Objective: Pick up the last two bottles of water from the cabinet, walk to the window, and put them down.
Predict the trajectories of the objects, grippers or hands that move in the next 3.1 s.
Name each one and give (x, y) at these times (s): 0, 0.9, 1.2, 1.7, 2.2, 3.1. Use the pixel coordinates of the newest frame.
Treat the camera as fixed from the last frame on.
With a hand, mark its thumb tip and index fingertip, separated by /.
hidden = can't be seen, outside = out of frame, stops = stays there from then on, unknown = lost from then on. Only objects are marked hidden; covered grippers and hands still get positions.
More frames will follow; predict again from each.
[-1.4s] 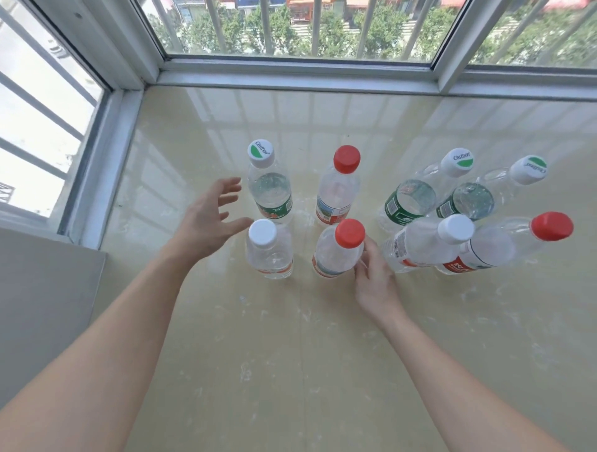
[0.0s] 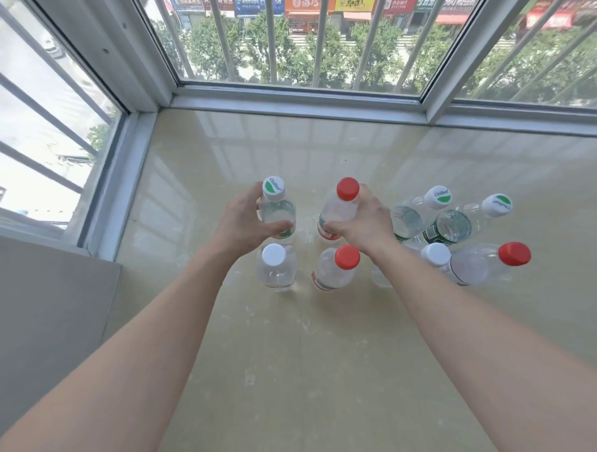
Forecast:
left hand: (290, 225)/(279, 194) (389, 264)/(379, 201) (469, 241)/(448, 189) (445, 218)/(423, 178) (432, 236)/(418, 199) (428, 232)/(416, 199)
right hand: (328, 226)/(344, 201) (567, 249)/outside (570, 247)/(578, 214) (495, 234)/(491, 195) (460, 242)/(458, 208) (457, 232)/(460, 201)

